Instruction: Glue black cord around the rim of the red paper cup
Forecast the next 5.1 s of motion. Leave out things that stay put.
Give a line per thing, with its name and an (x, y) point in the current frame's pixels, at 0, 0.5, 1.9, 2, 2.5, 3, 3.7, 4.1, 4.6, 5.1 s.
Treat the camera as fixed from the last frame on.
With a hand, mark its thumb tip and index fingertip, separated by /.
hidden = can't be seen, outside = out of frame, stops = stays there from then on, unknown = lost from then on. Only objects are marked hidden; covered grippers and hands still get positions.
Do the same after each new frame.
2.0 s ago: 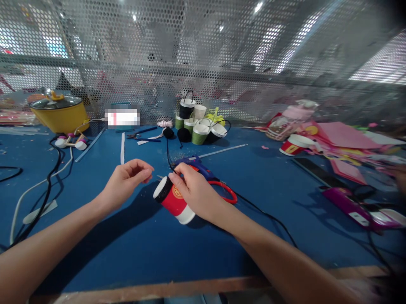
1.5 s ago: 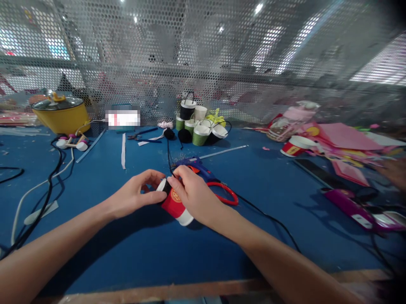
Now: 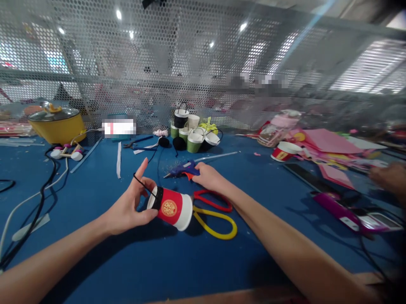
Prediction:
red paper cup: (171, 208) (168, 204) (164, 203) stops
blue hot glue gun: (187, 170) (197, 174) (200, 197) (200, 196) (201, 191) (200, 195) (198, 188) (199, 188) (200, 194) (200, 194)
right hand: (193, 179)/(191, 174) (190, 184)/(195, 190) (194, 201)/(203, 208) (195, 200)/(204, 208) (196, 193)/(194, 200) (196, 196)/(194, 205) (198, 191)/(190, 196) (197, 189)/(192, 198) (198, 195)/(194, 205) (198, 196)/(197, 205)

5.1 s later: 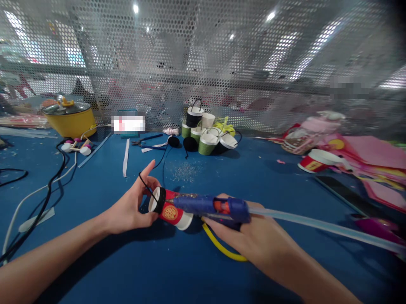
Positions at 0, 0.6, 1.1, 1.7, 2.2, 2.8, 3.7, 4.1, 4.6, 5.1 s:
red paper cup: (171, 209) (174, 211) (171, 209) (173, 214) (180, 224) (182, 222) (172, 221) (177, 224) (182, 229) (173, 211)
blue hot glue gun: (213, 207) (211, 193) (201, 166) (203, 175) (203, 175) (203, 175) (203, 175) (203, 175) (203, 175) (201, 172)
black cord: (145, 182) (146, 184) (143, 182) (149, 178) (176, 182) (176, 180) (168, 184) (169, 183) (165, 180) (162, 172)
left hand: (157, 213)/(153, 160) (158, 216)/(155, 162) (157, 211)/(151, 159) (160, 214)/(153, 160) (160, 228)/(161, 164) (162, 231)/(166, 170) (164, 217)/(164, 173) (163, 223)/(165, 172) (164, 228)/(176, 196) (160, 213)/(167, 182)
right hand: (210, 209)/(209, 220) (204, 201)/(211, 215) (200, 169)/(207, 179) (153, 188)/(155, 194) (172, 186)/(178, 191) (174, 189)/(180, 195) (167, 198)/(169, 202) (170, 188)/(174, 194) (190, 150)/(187, 157) (202, 176)/(205, 171)

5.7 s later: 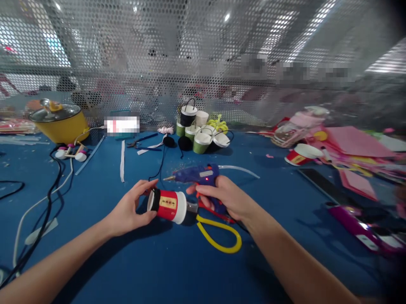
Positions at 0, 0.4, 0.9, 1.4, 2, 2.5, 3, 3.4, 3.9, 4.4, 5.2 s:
red paper cup: (167, 205) (166, 192) (166, 189) (165, 188) (165, 190) (165, 192) (165, 192) (166, 195) (165, 190) (167, 194) (165, 198)
blue hot glue gun: (199, 177) (200, 183) (195, 191) (194, 197) (194, 196) (196, 193) (196, 197) (196, 191) (194, 200) (197, 194) (195, 169)
black cord: (156, 176) (157, 168) (158, 168) (157, 168) (157, 168) (157, 168) (157, 168) (157, 169) (157, 168) (158, 168) (148, 177)
left hand: (155, 211)/(160, 181) (156, 197)/(159, 170) (155, 196)/(159, 169) (155, 196)/(158, 168) (154, 198)/(158, 168) (154, 200)/(160, 169) (154, 199)/(160, 169) (153, 202)/(161, 171) (154, 198)/(158, 168) (154, 200)/(161, 170) (151, 205)/(154, 171)
right hand: (193, 185)/(192, 193) (196, 193)/(196, 202) (193, 200)/(197, 204) (193, 204)/(195, 209) (195, 202)/(196, 207) (196, 200)/(196, 204) (197, 204)/(197, 207) (196, 197)/(199, 202) (197, 204)/(196, 209) (197, 199)/(199, 204) (195, 171)/(202, 178)

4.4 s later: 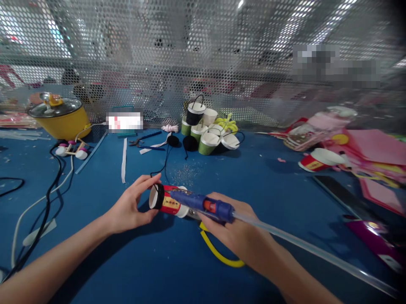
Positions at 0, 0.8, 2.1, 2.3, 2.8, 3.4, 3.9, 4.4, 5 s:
red paper cup: (169, 201) (167, 206) (182, 239) (182, 239) (180, 238) (174, 227) stops
blue hot glue gun: (203, 205) (200, 172) (204, 197) stops
black cord: (160, 172) (150, 181) (176, 199) (174, 198) (172, 195) (171, 190) (171, 190) stops
left hand: (156, 207)/(163, 175) (152, 212)/(156, 175) (164, 242)/(168, 190) (163, 243)/(168, 193) (162, 240)/(170, 199) (170, 235)/(168, 197) (181, 235)/(174, 200) (178, 234)/(173, 199) (170, 223)/(170, 202)
right hand: (202, 209)/(204, 215) (200, 175)/(208, 183) (171, 209)/(178, 205) (170, 207)/(175, 208) (172, 204)/(175, 208) (174, 204)/(175, 209) (174, 203)/(176, 208) (175, 203)/(177, 210) (176, 208)/(176, 213)

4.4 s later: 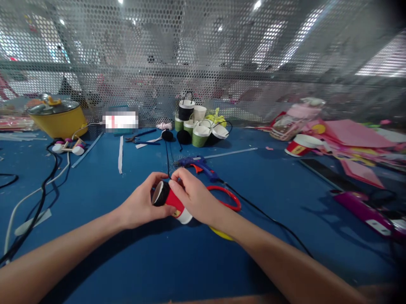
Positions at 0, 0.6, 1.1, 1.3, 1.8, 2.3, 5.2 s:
red paper cup: (173, 201) (173, 201) (179, 204) (186, 218) (186, 211) (178, 198) (174, 191)
black cord: (169, 167) (170, 168) (166, 167) (166, 175) (158, 170) (153, 167) (152, 166)
left hand: (176, 207)/(170, 180) (168, 198)/(167, 181) (168, 201)/(170, 186) (174, 215)/(179, 189) (173, 207)/(162, 157) (168, 199)/(156, 154) (163, 199)/(153, 150)
right hand: (172, 180)/(174, 186) (173, 183)/(174, 188) (170, 176)/(171, 180) (163, 172)/(165, 174) (205, 171)/(209, 171) (202, 167)/(203, 171) unknown

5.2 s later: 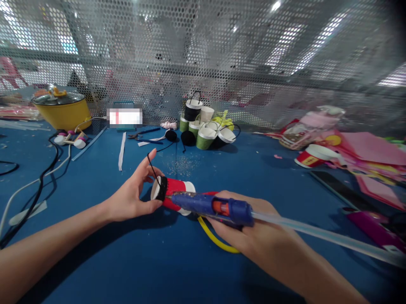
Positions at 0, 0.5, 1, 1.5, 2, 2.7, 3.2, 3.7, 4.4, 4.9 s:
red paper cup: (173, 194) (175, 199) (174, 197) (174, 197) (176, 199) (174, 195) (176, 197) (176, 198) (179, 214) (182, 216)
blue hot glue gun: hidden (214, 192) (216, 202) (217, 202) (213, 190) (213, 204) (211, 187) (206, 158) (204, 165) (204, 165)
black cord: (152, 165) (153, 167) (152, 166) (152, 166) (153, 168) (151, 165) (152, 166) (151, 164) (157, 170) (178, 174)
left hand: (161, 201)/(155, 149) (160, 204)/(159, 152) (162, 202)/(157, 149) (162, 202)/(157, 149) (161, 204)/(158, 151) (162, 200)/(156, 148) (162, 203)/(158, 151) (162, 201)/(156, 148) (164, 214)/(161, 157) (164, 218)/(164, 159)

